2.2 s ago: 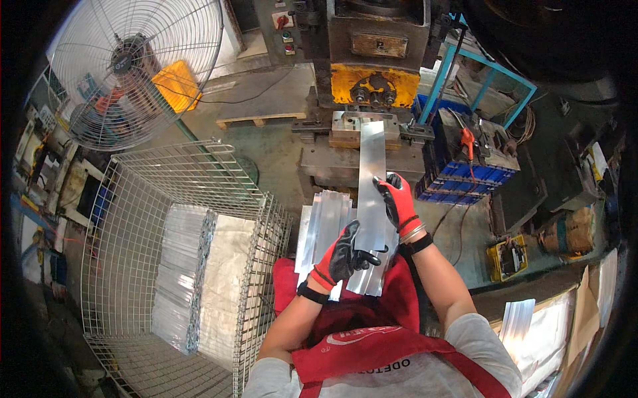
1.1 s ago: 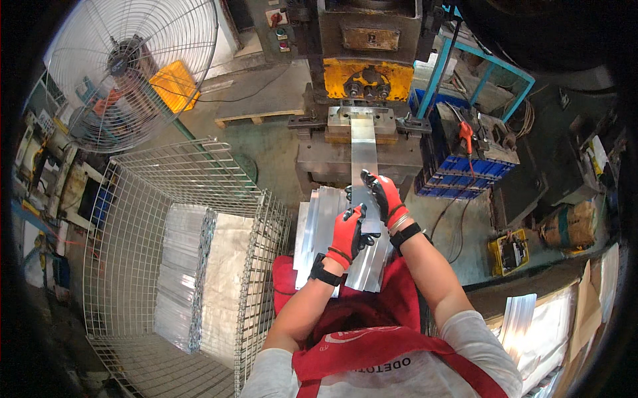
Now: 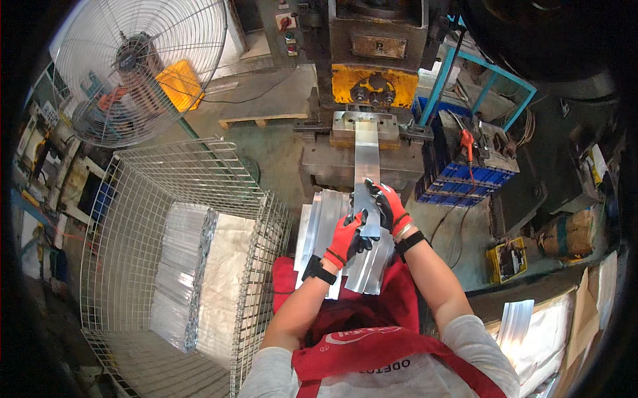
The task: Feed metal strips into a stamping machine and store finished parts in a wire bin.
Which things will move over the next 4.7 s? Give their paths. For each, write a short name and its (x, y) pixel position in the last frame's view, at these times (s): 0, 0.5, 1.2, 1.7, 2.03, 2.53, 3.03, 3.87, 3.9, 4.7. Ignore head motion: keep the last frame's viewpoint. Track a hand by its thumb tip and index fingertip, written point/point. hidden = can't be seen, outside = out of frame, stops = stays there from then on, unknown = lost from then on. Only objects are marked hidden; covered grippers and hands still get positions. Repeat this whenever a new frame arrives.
flat metal strip: (368, 177) (378, 197) (375, 185) (366, 177) (366, 177) (366, 176) (367, 176) (370, 230) (367, 232) hidden
stack of stamped metal strips: (322, 231) (322, 231) (322, 231) (322, 231) (322, 231) (322, 231) (322, 231) (322, 231) (322, 231) (324, 244)
left hand: (360, 216)/(365, 220) (354, 249)/(351, 243) (353, 236)/(375, 240) (363, 214)/(372, 219) (362, 215)/(372, 220) (361, 214)/(370, 220) (362, 215)/(372, 221) (365, 298)/(367, 282) (366, 297)/(364, 282) (310, 277)/(288, 272)
right hand: (370, 193)/(366, 184) (396, 207)/(405, 173) (377, 177)/(382, 186) (373, 170)/(366, 169) (367, 175)/(362, 177) (367, 174)/(362, 178) (369, 175)/(363, 176) (380, 239)/(366, 233) (380, 239)/(365, 235) (361, 269)/(352, 269)

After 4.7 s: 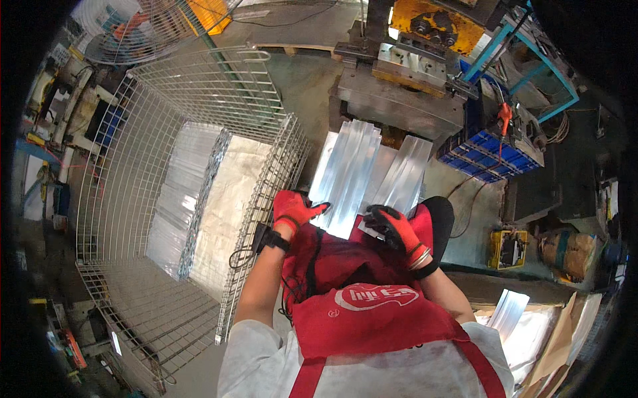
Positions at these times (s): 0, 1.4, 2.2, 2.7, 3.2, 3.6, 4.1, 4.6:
stack of stamped metal strips: (345, 177) (339, 192) (360, 189) (375, 176) (377, 171) (376, 192) (387, 200) (419, 198)
left hand: (324, 210)/(300, 201) (318, 219)/(327, 216) (330, 270)/(339, 243) (357, 223)/(363, 209) (362, 214)/(362, 206) (346, 266)/(357, 244) (344, 287)/(357, 261) (404, 316)/(400, 263)
right hand: (381, 211)/(371, 210) (340, 236)/(333, 227) (375, 235)/(374, 211) (399, 199)/(390, 184) (403, 193)/(392, 179) (407, 245)/(403, 213) (394, 249)/(401, 235) (408, 283)/(436, 251)

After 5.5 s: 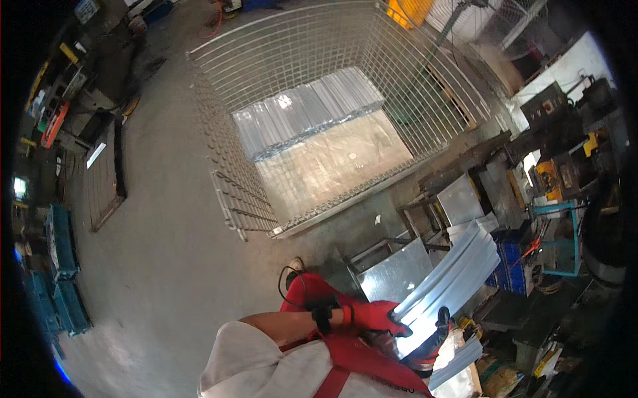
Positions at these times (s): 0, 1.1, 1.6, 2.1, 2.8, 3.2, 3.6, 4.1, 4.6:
stack of stamped metal strips: (447, 287) (347, 192) (400, 131) (377, 90) (333, 99) (325, 97) stops
left hand: (407, 333)/(402, 325) (350, 230)/(357, 230) (419, 176)/(414, 151) (384, 108)/(391, 113) (341, 119)/(341, 118) (332, 117)/(331, 112) (331, 122)/(331, 116) (327, 118)/(323, 125) (314, 113)/(324, 114)
right hand: (445, 313)/(431, 301) (367, 187)/(353, 190) (410, 123)/(400, 129) (383, 84)/(376, 91) (343, 99)/(342, 99) (334, 96)/(333, 96) (348, 110)/(346, 115) (348, 114)/(343, 116) (347, 106)/(342, 107)

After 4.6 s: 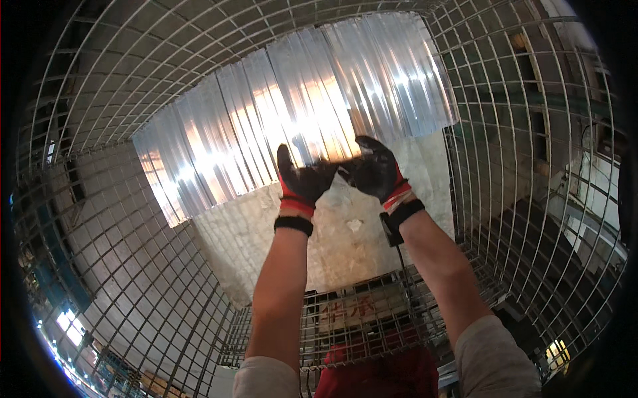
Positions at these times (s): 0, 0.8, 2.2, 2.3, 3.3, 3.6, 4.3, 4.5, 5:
stack of stamped metal strips: (311, 101) (310, 100) (323, 104) (322, 104) (325, 95) (325, 93) (309, 96) stops
left hand: (286, 150)/(315, 141) (331, 163)/(307, 147) (345, 171)/(322, 144) (345, 171)/(322, 144) (345, 168)/(322, 141) (343, 167)/(321, 140) (301, 155)/(320, 153) (294, 145)/(313, 141) (302, 169)/(320, 171)
right hand: (375, 147)/(360, 140) (364, 147)/(373, 139) (392, 160)/(393, 153) (395, 160)/(395, 153) (395, 130)/(396, 132) (399, 132)/(401, 132) (398, 149)/(388, 144) (377, 141)/(370, 141) (373, 173)/(372, 173)

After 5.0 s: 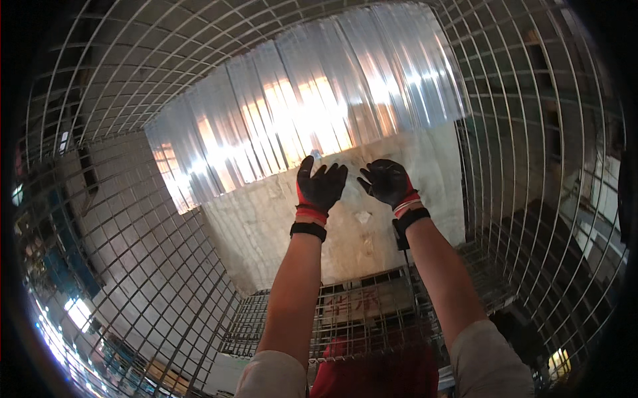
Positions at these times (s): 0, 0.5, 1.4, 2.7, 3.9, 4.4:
left hand: (309, 161)/(328, 164) (310, 156)/(328, 157) (300, 158)/(331, 158) (341, 360)/(354, 346) (220, 393)/(221, 379) (241, 395)/(229, 384)
right hand: (381, 166)/(380, 166) (374, 161)/(373, 150) (405, 144)/(405, 137) (326, 391)/(306, 373) outside outside

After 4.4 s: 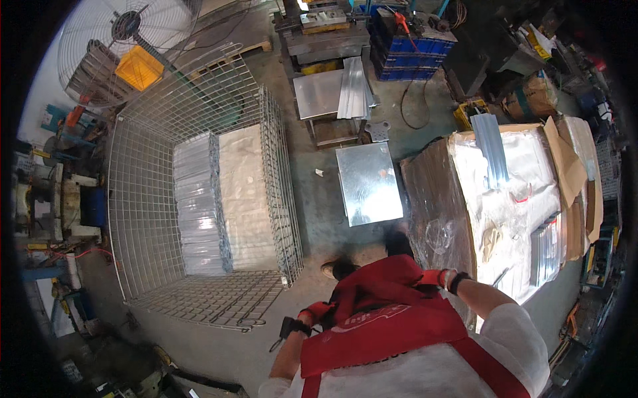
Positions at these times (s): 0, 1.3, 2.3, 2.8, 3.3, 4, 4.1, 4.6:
flat metal strip: hidden hidden hidden (356, 83) (394, 50) (346, 48) (341, 47) (335, 49)
left hand: (336, 304)/(330, 312) (316, 180)/(323, 180) (353, 127)/(333, 109) (348, 116)/(348, 109) (389, 93)/(381, 74) (352, 81)/(359, 85) (348, 76)/(354, 81) (346, 84)/(346, 78)
right hand: (415, 288)/(418, 290) (414, 168)/(418, 173) (368, 117)/(369, 116) (368, 101)/(366, 99) (394, 61)/(386, 62) (359, 52)/(346, 57) (352, 51)/(339, 55) (347, 57)/(335, 61)

